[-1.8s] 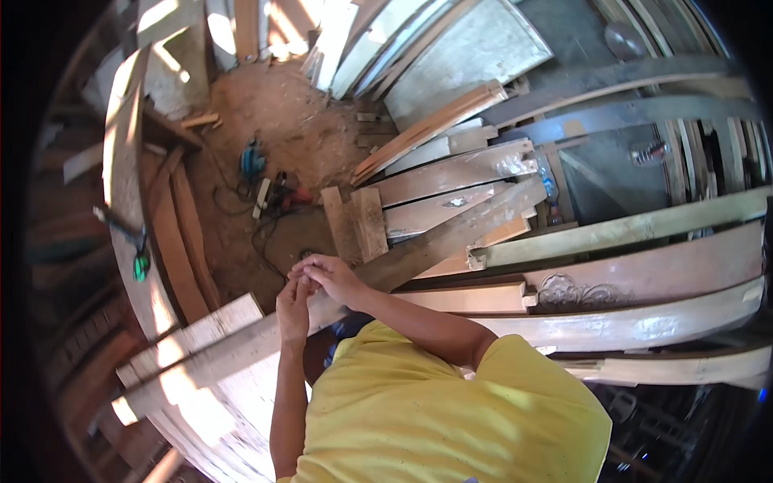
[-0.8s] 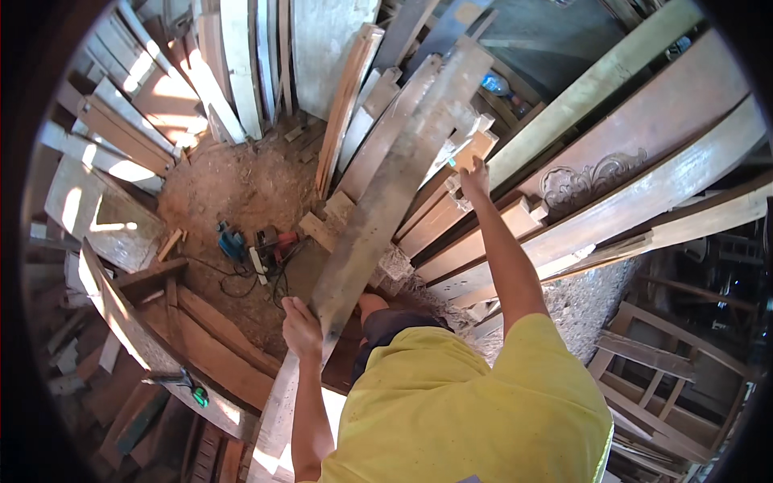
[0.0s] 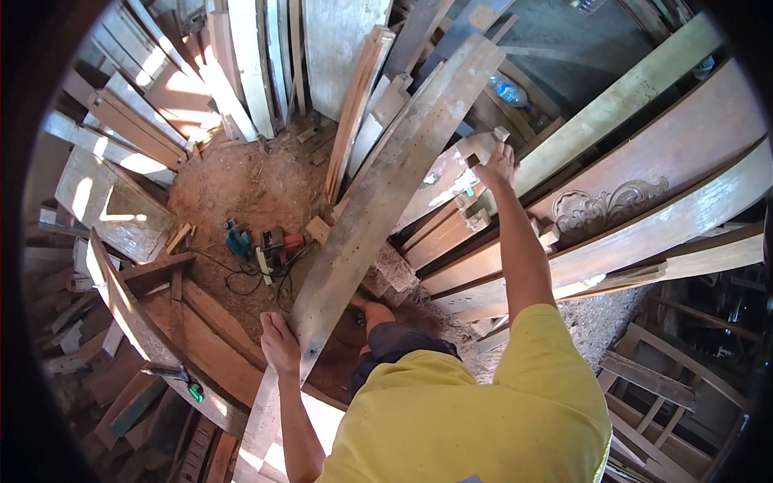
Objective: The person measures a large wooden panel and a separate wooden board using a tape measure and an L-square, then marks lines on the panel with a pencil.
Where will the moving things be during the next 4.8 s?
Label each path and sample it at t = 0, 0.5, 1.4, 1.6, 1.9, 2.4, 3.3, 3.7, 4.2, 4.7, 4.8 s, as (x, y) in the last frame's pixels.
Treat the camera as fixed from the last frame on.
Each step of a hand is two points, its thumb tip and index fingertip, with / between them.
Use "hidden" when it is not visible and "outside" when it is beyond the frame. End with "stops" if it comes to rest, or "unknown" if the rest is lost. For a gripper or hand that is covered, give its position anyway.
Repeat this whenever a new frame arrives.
long weathered plank with nail holes: (360, 229) (358, 222) (352, 253) (345, 252) (340, 250) (335, 263) (355, 199) (368, 233) (361, 243) (373, 273) (381, 277)
short board with white paint patch: (435, 185) (433, 191) (462, 189) (463, 195) (465, 203) (406, 125) (307, 102) stops
short orange-brown board with tenon: (437, 232) (437, 232) (437, 232) (437, 232) (437, 232) (446, 214) (456, 190) (475, 188) (479, 218) (467, 245) (467, 245)
left hand: (275, 313)/(278, 320) (274, 307)/(276, 314) (272, 314)/(275, 321) (259, 317)/(263, 324) (249, 314)/(254, 320) (221, 335)/(229, 344) (234, 326)/(243, 342) (263, 322)/(270, 333) (261, 324)/(267, 332) (308, 309)/(306, 313) (322, 305)/(318, 309)
right hand: (480, 165)/(498, 143) (485, 178)/(505, 159) (482, 163)/(511, 124) (472, 165)/(490, 147) (437, 163)/(449, 142) (459, 49)/(466, 28) (492, 154)/(502, 129) (488, 155)/(502, 129) (511, 198)/(534, 176) (463, 206)/(478, 180) (431, 226)/(440, 201)

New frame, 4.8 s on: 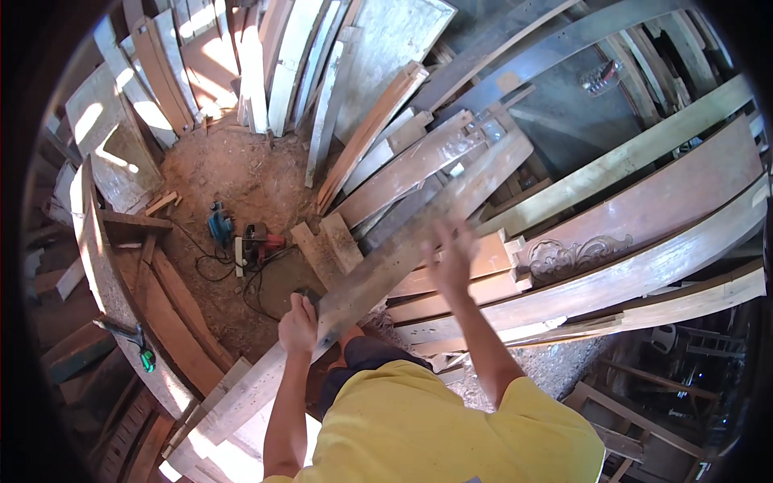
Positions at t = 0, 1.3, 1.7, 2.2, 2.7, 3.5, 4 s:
long weathered plank with nail holes: (368, 284) (252, 366) (269, 362) (288, 357) (303, 344) (285, 356) (267, 369)
small thin pencil: hidden (250, 427) (222, 434) hidden hidden (244, 418) (218, 454)
left hand: (306, 299)/(301, 303) (254, 425)/(255, 425) (222, 434)/(221, 432) (222, 426)/(221, 426) (213, 441)/(213, 434) (245, 417)/(243, 417) (220, 456)/(220, 456)
right hand: (427, 244)/(440, 223) (291, 333)/(300, 313) (299, 329)/(303, 305) (295, 343)/(310, 323) (292, 349)/(310, 327) (297, 330)/(304, 302) (299, 327)/(305, 297)

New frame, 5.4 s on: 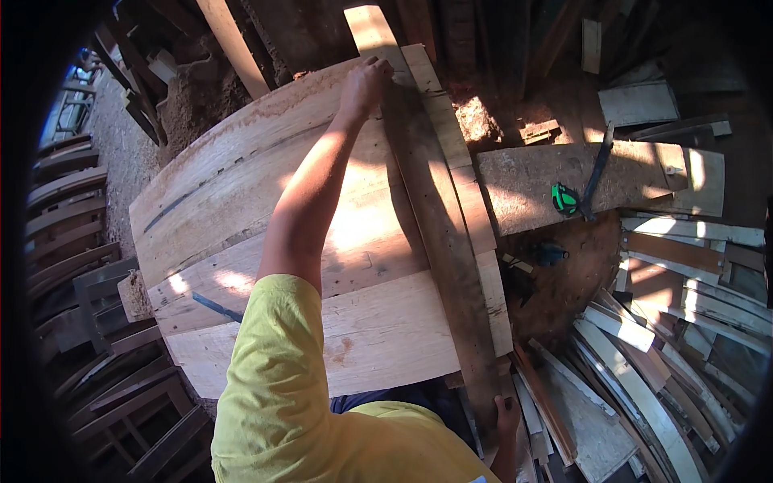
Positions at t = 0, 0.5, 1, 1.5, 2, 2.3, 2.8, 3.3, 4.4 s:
long weathered plank with nail holes: (457, 278) (457, 281) (462, 300) (454, 318) (454, 326) (454, 318) (455, 284) (443, 273) (450, 275)
small thin pencil: hidden hidden hidden hidden hidden hidden (406, 193) hidden (384, 102)
left hand: (390, 73)/(389, 72) (394, 74)/(393, 74) (394, 73)/(396, 66) (434, 293)/(434, 290) (452, 302)/(454, 295) (451, 304)/(449, 299) (410, 195)/(412, 202) (389, 75)/(382, 73) (391, 103)/(383, 103)

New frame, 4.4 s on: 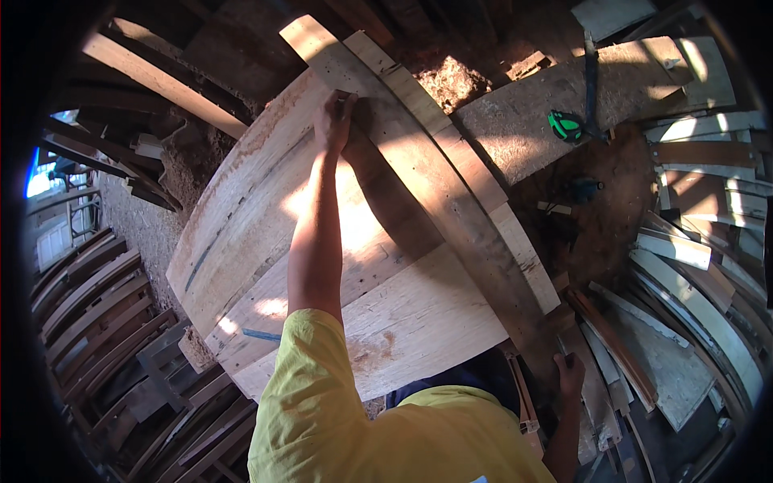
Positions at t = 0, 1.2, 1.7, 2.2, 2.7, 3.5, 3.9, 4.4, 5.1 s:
long weathered plank with nail holes: (473, 242) (477, 249) (486, 274) (481, 265) (476, 247) (485, 267) (490, 281) (464, 234) (468, 240)
small thin pencil: (350, 98) (359, 99) (357, 115) (356, 133) (355, 152) hidden hidden (511, 323) hidden
left hand: (356, 96)/(350, 98) (357, 96)/(351, 97) (333, 81)/(324, 79) (441, 241)/(448, 233) (354, 158)/(360, 147) (346, 95)/(339, 92) (348, 114)/(336, 109) (515, 331)/(512, 291) (373, 127)/(344, 95)
right hand: (558, 355)/(564, 364) (557, 354)/(564, 363) (546, 342)/(555, 347) (543, 344)/(555, 344) (545, 338)/(563, 338) (548, 350)/(559, 351) (560, 342)/(568, 345) (502, 324)/(506, 316) (558, 341)/(561, 339)

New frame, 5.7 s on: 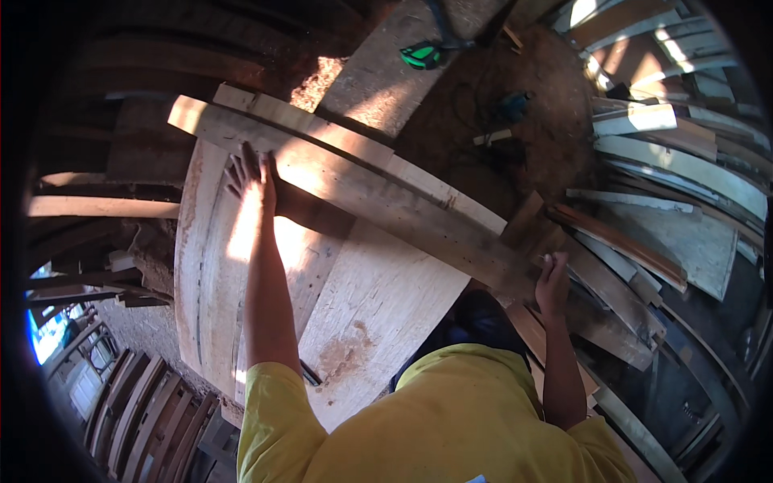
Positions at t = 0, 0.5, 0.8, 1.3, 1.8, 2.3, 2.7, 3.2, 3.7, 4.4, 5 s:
long weathered plank with nail holes: (429, 227) (420, 223) (417, 220) (413, 217) (396, 203) (428, 226) (437, 233) (448, 244) (455, 261) (455, 246) (411, 225)
small thin pencil: hidden (522, 250) (467, 247) hidden hidden hidden hidden hidden hidden hidden hidden
left hand: (267, 155)/(241, 144) (268, 151)/(239, 143) (269, 151)/(240, 142) (272, 150)/(241, 141) (275, 149)/(244, 140) (269, 151)/(240, 142) (266, 154)/(240, 139) (262, 168)/(248, 147) (248, 159)/(242, 150) (265, 163)/(248, 143) (273, 153)/(249, 143)
right hand: (549, 256)/(553, 256) (522, 248)/(527, 249) (466, 248)/(471, 247) (464, 246)/(467, 247) (457, 242)/(462, 242) (506, 260)/(518, 244) (504, 257)/(504, 236) (494, 257)/(497, 241) (502, 233)/(515, 210) (486, 225)/(490, 225) (491, 245)/(502, 241)

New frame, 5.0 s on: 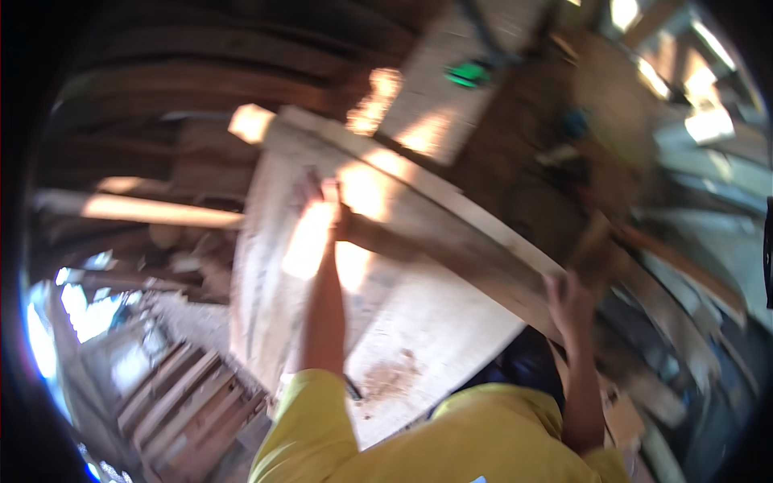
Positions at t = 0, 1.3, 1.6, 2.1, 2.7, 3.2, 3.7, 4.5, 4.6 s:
long weathered plank with nail holes: (471, 254) (492, 270) (495, 272) (497, 275) (461, 241) (482, 259) (477, 263) (465, 213) (459, 200)
left hand: (337, 176)/(313, 165) (322, 171)/(300, 160) (322, 168)/(301, 158) (324, 167)/(301, 157) (336, 171)/(310, 157) (332, 177)/(311, 162) (341, 173)/(316, 159) (343, 411)/(334, 418) (338, 418)/(334, 425)
right hand: (550, 277)/(562, 272) (555, 296)/(560, 296) (556, 296)/(559, 296) (556, 296)/(560, 294) (562, 299)/(567, 294) (556, 298)/(561, 292) (559, 298)/(567, 289) (544, 281)/(556, 261) (548, 278)/(559, 256)

